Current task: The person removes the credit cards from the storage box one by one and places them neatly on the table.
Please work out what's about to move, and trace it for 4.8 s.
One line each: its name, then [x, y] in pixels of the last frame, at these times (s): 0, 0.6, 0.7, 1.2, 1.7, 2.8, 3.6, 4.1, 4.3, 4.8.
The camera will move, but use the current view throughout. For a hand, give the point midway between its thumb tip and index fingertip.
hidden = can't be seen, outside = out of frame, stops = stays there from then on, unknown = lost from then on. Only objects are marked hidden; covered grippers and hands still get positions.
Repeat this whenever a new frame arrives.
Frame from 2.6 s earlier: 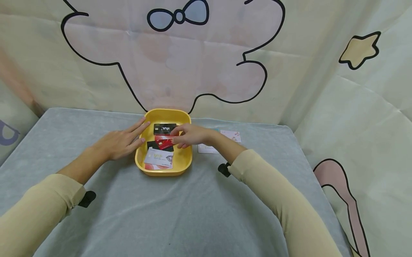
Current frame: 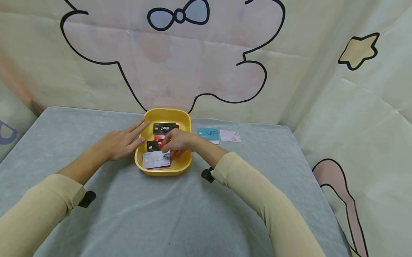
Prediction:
white patterned card: [156, 159] [156, 157] [157, 156] [173, 144] [191, 135] [225, 137] [232, 146] stops
right hand: [164, 150] [162, 150] [163, 149] [179, 136] [196, 126] [234, 130] [243, 139] [242, 143] [242, 144] [244, 140]

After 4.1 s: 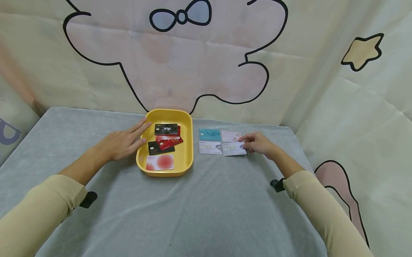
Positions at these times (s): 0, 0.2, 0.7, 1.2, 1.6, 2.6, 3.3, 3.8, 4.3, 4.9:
right hand: [244, 144] [244, 145] [246, 141] [231, 127] [211, 120] [181, 120] [172, 122] [172, 125] [169, 125] [170, 122]

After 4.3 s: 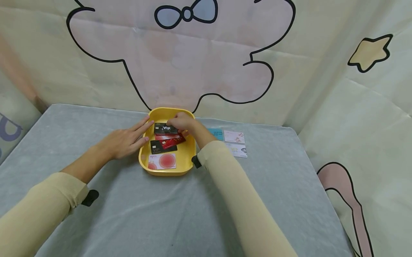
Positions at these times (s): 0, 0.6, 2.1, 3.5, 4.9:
black VIP card: [166, 128] [164, 130] [163, 134] [188, 136] [213, 160]
right hand: [172, 123] [173, 121] [166, 126] [197, 127] [223, 155]

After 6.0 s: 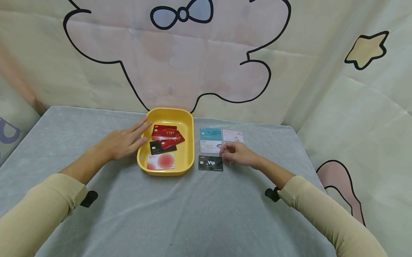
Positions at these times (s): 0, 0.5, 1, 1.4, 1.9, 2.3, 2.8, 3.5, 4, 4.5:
right hand: [224, 155] [211, 128] [186, 128] [179, 123] [172, 120] [170, 120] [167, 126] [169, 121] stops

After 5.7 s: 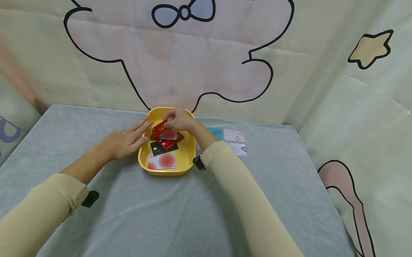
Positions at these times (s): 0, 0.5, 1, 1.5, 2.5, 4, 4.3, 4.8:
red VIP card: [160, 129] [167, 127] [180, 133] [193, 138] [221, 147] [241, 163] [240, 163] [237, 163]
right hand: [165, 123] [175, 121] [189, 127] [203, 132] [230, 142] [251, 162] stops

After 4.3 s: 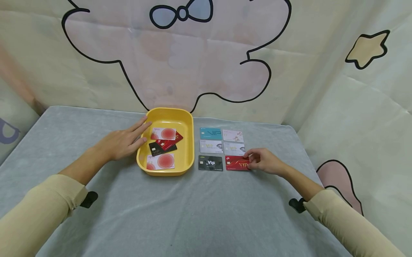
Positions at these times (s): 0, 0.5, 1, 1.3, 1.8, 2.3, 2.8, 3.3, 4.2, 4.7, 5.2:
right hand: [249, 164] [247, 162] [234, 141] [215, 128] [190, 125] [180, 124] [174, 126] [170, 126] [167, 129] [165, 127] [165, 124]

